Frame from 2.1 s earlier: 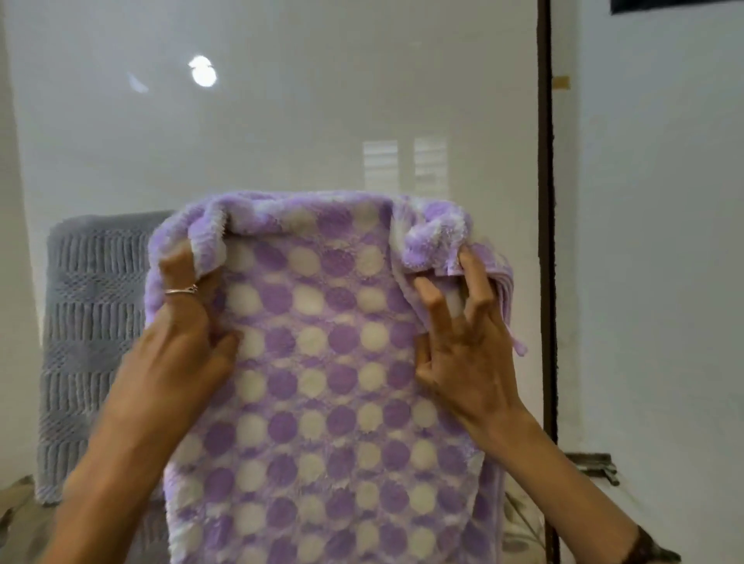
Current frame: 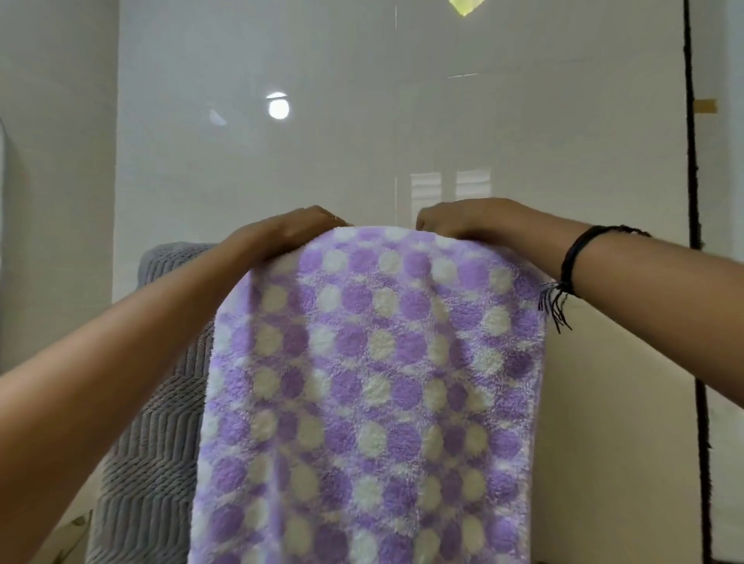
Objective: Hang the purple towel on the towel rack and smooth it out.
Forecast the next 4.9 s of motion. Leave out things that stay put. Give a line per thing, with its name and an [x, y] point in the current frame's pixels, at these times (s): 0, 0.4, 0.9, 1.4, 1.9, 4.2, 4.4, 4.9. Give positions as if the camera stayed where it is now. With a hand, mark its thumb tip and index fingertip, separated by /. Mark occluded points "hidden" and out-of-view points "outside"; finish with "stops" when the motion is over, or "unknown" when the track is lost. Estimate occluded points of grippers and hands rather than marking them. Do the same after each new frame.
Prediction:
purple polka-dot towel: [372, 401] [366, 395] [383, 389] [371, 419] [370, 447] [365, 400] [371, 411] [382, 434]
left hand: [343, 230]/[358, 247] [364, 229]/[325, 254] [348, 235]/[329, 243] [325, 223]/[326, 241] [291, 285]/[228, 279] [343, 217]/[349, 227] [335, 202]/[343, 225] [267, 280]/[243, 266]
right hand: [423, 249]/[431, 259] [398, 230]/[411, 244] [403, 245]/[420, 248] [454, 267]/[447, 243] [464, 370]/[513, 337] [393, 232]/[407, 236] [405, 214]/[425, 245] [469, 313]/[527, 264]

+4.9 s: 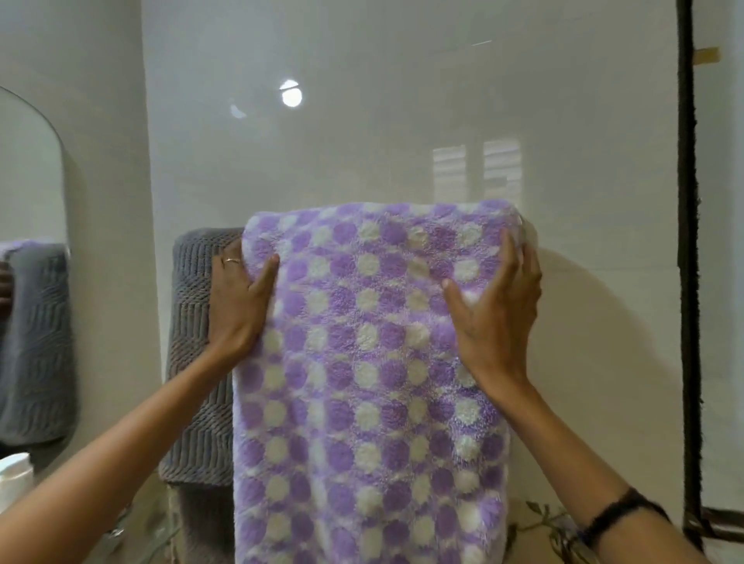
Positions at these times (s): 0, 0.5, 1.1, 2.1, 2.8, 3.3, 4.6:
purple polka-dot towel: [374, 384] [364, 350] [371, 351] [367, 375] [368, 379] [376, 353] [393, 365]
left hand: [275, 257]/[256, 246] [261, 175]/[269, 182] [279, 203]/[267, 199] [297, 217]/[304, 214] [271, 332]/[263, 323] [257, 330]/[264, 336] [307, 404]/[274, 351]
right hand: [448, 278]/[502, 231] [459, 169]/[519, 125] [467, 186]/[479, 177] [425, 195]/[434, 225] [466, 387]/[460, 400] [484, 403]/[493, 431] [322, 382]/[322, 307]

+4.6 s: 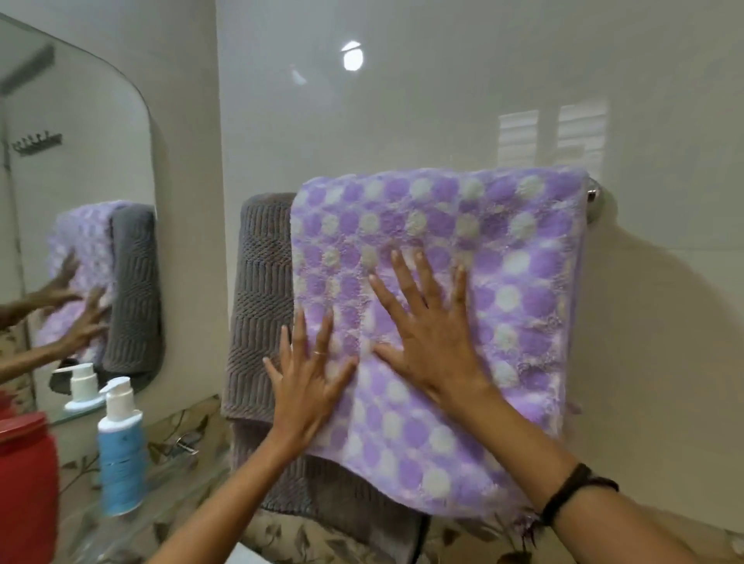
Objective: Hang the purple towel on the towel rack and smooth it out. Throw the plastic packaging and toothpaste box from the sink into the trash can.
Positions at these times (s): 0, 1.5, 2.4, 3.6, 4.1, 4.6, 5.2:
purple polka-dot towel: [439, 337] [289, 437] stops
left hand: [355, 362]/[327, 311] outside outside unknown
right hand: [370, 343]/[374, 272] outside outside unknown

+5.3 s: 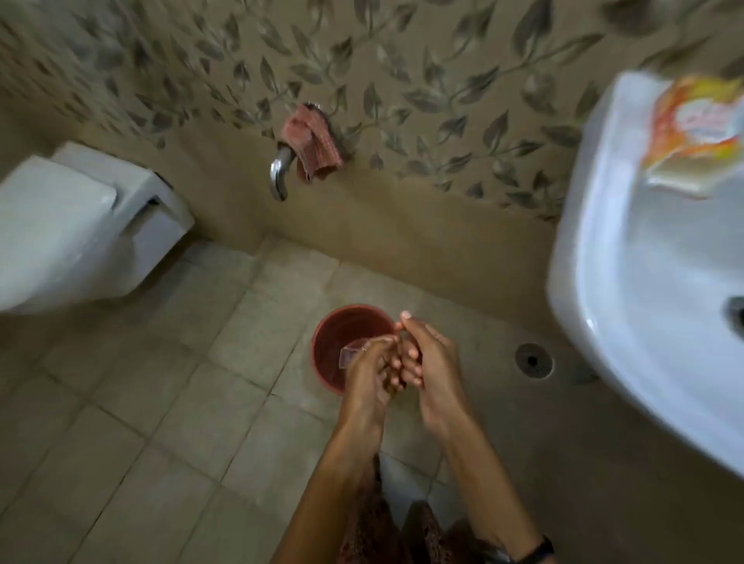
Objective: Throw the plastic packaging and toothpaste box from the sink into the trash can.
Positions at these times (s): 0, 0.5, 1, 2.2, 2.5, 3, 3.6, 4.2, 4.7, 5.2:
printed plastic wrapper with dark edge: outside outside [689, 330] [647, 319] [467, 331] [365, 356] [365, 341] stops
orange toothpaste box: [695, 130] [695, 130] [695, 130] [695, 130] [695, 130] [695, 130] [695, 130] [695, 130] [690, 138] [658, 99]
left hand: [394, 341]/[406, 342] outside outside outside [451, 357]/[464, 381] [341, 358]/[343, 360] [357, 337]/[363, 339] [547, 172]/[567, 190] [689, 142]/[657, 140] [624, 122]/[605, 98]

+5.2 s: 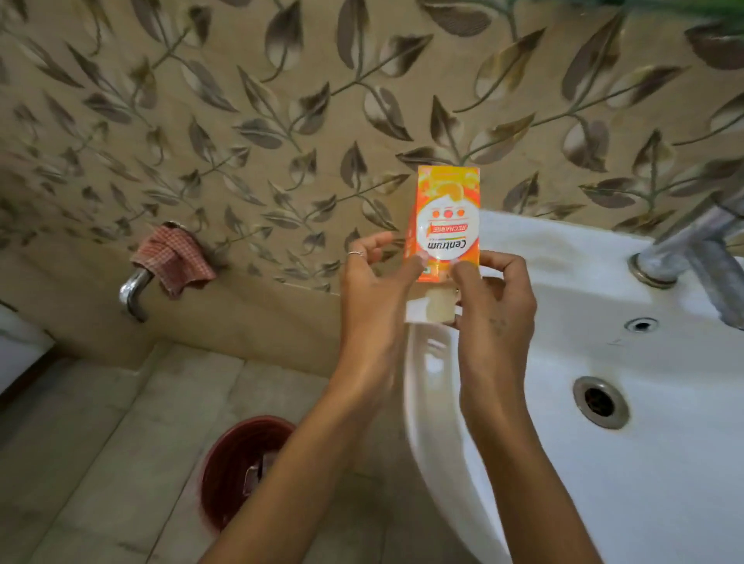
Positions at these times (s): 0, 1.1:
orange toothpaste box: [445, 235] [240, 471]
left hand: [421, 255]/[401, 234] [239, 483]/[236, 481]
right hand: [454, 256]/[463, 254] [244, 478]/[248, 481]

